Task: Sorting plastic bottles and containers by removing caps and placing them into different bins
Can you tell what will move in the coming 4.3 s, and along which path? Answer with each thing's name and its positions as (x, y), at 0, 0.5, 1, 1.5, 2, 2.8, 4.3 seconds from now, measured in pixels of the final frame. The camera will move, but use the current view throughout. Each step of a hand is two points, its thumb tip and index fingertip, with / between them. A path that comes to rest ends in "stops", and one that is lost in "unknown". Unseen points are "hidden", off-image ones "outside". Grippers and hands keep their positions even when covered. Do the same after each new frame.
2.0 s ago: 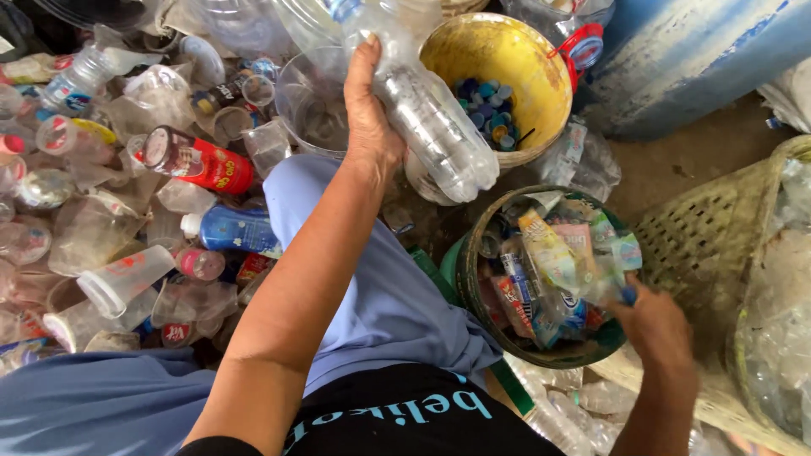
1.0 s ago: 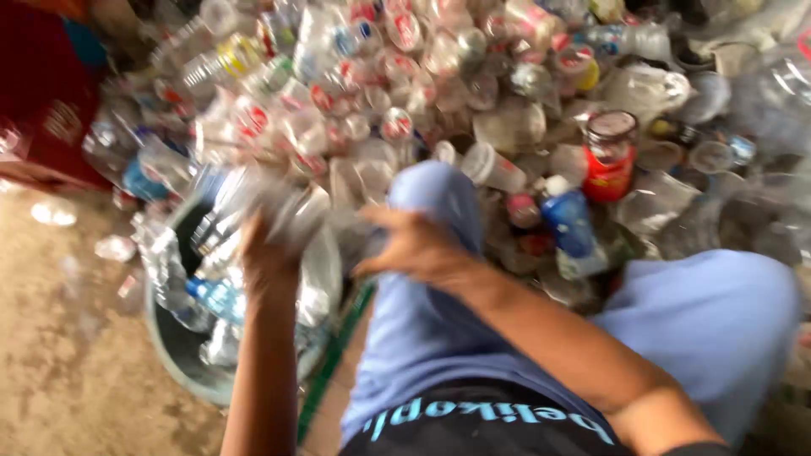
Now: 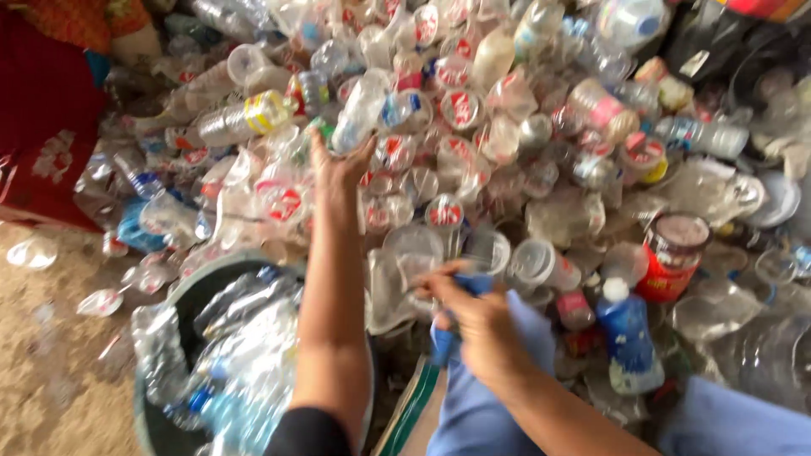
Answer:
blue-handled utility knife: (456, 304) (446, 112) (602, 157) outside outside outside outside
small clear water bottle with blue neck ring: (359, 111) (369, 120) (594, 206) outside outside outside outside
light blue bottle label: (356, 117) (449, 153) (546, 192) outside outside outside outside
left hand: (304, 124)/(347, 138) (367, 97)/(364, 111) (516, 213)/(502, 175) (666, 432)/(696, 415) outside outside outside
right hand: (421, 277)/(426, 279) (419, 129)/(436, 124) (577, 169)/(596, 150) outside outside outside outside

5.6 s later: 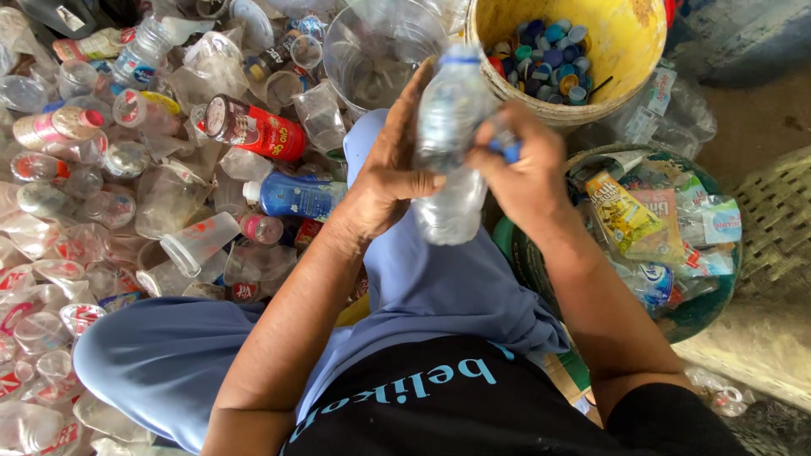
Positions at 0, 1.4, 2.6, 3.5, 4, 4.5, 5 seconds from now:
blue-handled utility knife: (504, 146) (540, 108) (509, 98) (487, 95) (517, 51) (527, 61) (504, 79)
small clear water bottle with blue neck ring: (452, 146) (430, 138) (478, 86) (457, 102) (468, 85) (478, 102) (471, 130)
light blue bottle label: (450, 127) (434, 115) (476, 75) (456, 89) (465, 89) (472, 102) (463, 139)
left hand: (442, 188)/(433, 74) (398, 206)/(431, 135) (472, 126)/(440, 72) (449, 130)/(422, 103) (433, 101)/(438, 82) (463, 123)/(444, 78) (448, 122)/(453, 110)
right hand: (467, 161)/(479, 146) (481, 138)/(492, 68) (490, 102)/(541, 39) (464, 118)/(474, 57) (505, 81)/(497, 50) (500, 100)/(507, 74) (491, 103)/(502, 86)

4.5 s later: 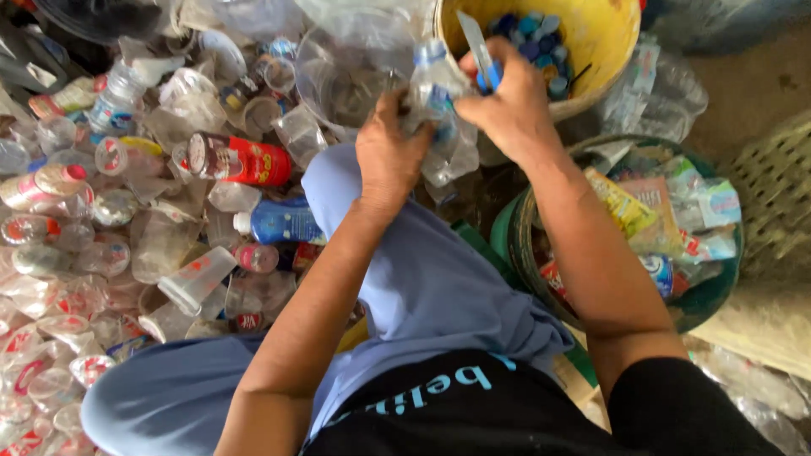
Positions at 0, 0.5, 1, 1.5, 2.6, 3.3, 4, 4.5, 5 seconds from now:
blue-handled utility knife: (484, 66) (463, 86) (572, 65) (671, 89) hidden outside (111, 179) (152, 142) outside
small clear water bottle with blue neck ring: (442, 111) (440, 139) (531, 86) (602, 100) outside hidden hidden hidden hidden
light blue bottle label: (437, 111) (436, 148) (453, 152) (603, 259) hidden hidden hidden hidden hidden
small dirty bottle with pink neck ring: (41, 187) (41, 187) (41, 187) (41, 187) (41, 187) (41, 187) (81, 209) (180, 207) (394, 122)
pink bottle cap: (73, 174) (73, 174) (73, 174) (73, 174) (73, 174) (73, 174) (108, 191) (206, 135) (418, 12)
pink bottle label: (28, 190) (28, 190) (28, 190) (28, 190) (28, 190) (28, 190) (75, 210) (171, 221) (389, 114)
left hand: (431, 133)/(406, 92) (418, 133)/(421, 121) (467, 148)/(455, 107) (598, 247)/(587, 239) outside outside (139, 440)/outside (204, 241)/(132, 217) (369, 145)/(402, 113)
right hand: (464, 107)/(466, 81) (454, 111)/(462, 93) (567, 73)/(580, 52) (634, 89)/(668, 86) outside outside (97, 191)/(119, 199) (145, 176)/(155, 164) (420, 11)/(413, 0)

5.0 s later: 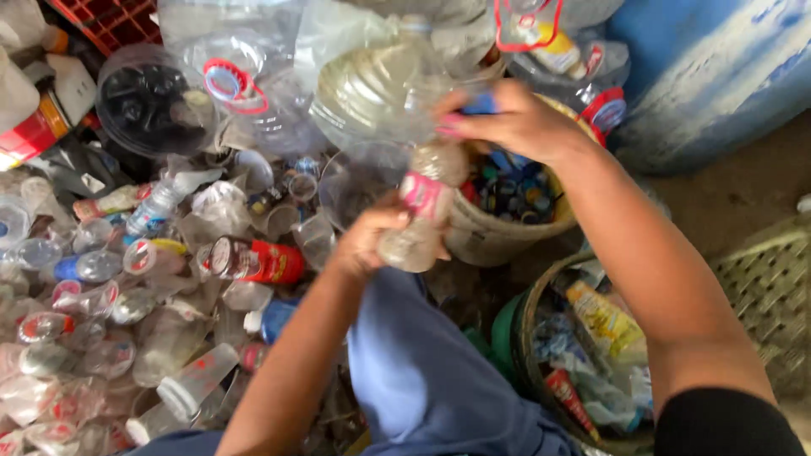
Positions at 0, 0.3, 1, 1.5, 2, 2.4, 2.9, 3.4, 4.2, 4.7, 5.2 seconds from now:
blue-handled utility knife: (482, 108) (561, 122) (518, 248) (549, 245) (661, 240) (803, 285) (407, 293) (346, 182) (380, 183) (118, 347) outside
small dirty bottle with pink neck ring: (424, 203) (456, 170) (468, 196) (492, 225) (545, 304) (529, 299) (303, 285) (291, 194) (376, 211) (60, 379) outside
pink bottle label: (423, 196) (462, 169) (480, 208) (499, 241) (617, 258) (669, 296) hidden hidden hidden hidden hidden
left hand: (408, 221)/(432, 196) (427, 159)/(459, 159) (450, 159)/(444, 151) (472, 186)/(488, 191) (539, 258)/(563, 246) (494, 235)/(517, 256) (179, 291)/(226, 273) (173, 205)/(235, 169) (287, 206)/(308, 206) outside outside
right hand: (453, 125)/(447, 118) (543, 140)/(556, 125) (518, 256)/(521, 208) (542, 258)/(538, 230) (616, 239)/(625, 241) (729, 281)/(738, 271) (387, 344)/(380, 261) (319, 219)/(320, 176) (378, 204)/(385, 185) (116, 408)/(92, 372) outside

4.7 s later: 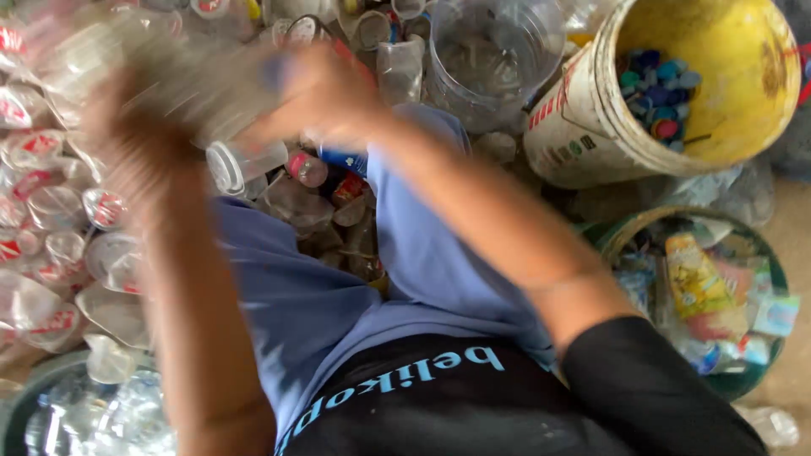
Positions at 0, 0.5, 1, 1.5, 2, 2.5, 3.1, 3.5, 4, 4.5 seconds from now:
blue-handled utility knife: (272, 72) (41, 424) (181, 156) (254, 134) (331, 112) outside outside (760, 80) (516, 23) (480, 49)
small dirty bottle with pink neck ring: (190, 82) outside (36, 449) (76, 424) stops
blue Gentle Gen detergent bottle: (342, 157) (342, 157) (342, 157) (367, 134) (291, 155) (370, 74) (518, 167) (462, 67) (436, 44) (414, 44)
white detergent cap: (329, 128) (329, 128) (329, 128) (342, 117) (255, 70) (429, 10) (721, 35) (731, 57) (745, 85) (745, 85)
left hand: (127, 78)/(128, 53) (25, 455)/(40, 443) (1, 420)/outside (110, 119)/(47, 102) (290, 131)/(255, 116) (411, 95)/(362, 25) (535, 130)/(560, 108) (398, 12)/(442, 18) outside (373, 20)/outside
right hand: (253, 138)/(241, 86) (74, 431)/(77, 425) (150, 195)/(152, 173) (361, 158)/(366, 118) (311, 141)/(305, 107) outside (724, 79)/outside (735, 58)/(772, 38) (490, 23)/outside (477, 70)/outside

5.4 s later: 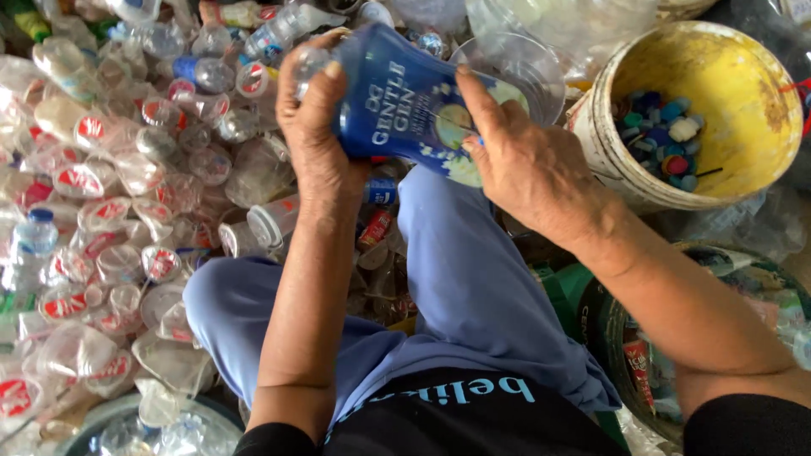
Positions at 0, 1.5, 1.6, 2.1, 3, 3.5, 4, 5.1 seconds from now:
blue-handled utility knife: (474, 141) (437, 156) (406, 163) (416, 173) (390, 175) (379, 135) hidden hidden
blue Gentle Gen detergent bottle: (418, 111) (301, 76) (298, 78) (294, 93) (279, 108) (211, 120) (260, 117) (264, 122)
left hand: (337, 80)/(329, 43) (256, 67)/(298, 55) (255, 69)/(297, 58) (260, 81)/(296, 71) (261, 98)/(284, 86) (272, 147)/(227, 125) (267, 138)/(271, 119) (305, 151)/(281, 131)
right hand: (469, 139)/(467, 72) (424, 155)/(421, 87) (412, 176)/(404, 100) (409, 178)/(369, 134) (402, 180)/(377, 136) (380, 143)/(368, 92) (394, 152)/(372, 109) (385, 147)/(371, 109)

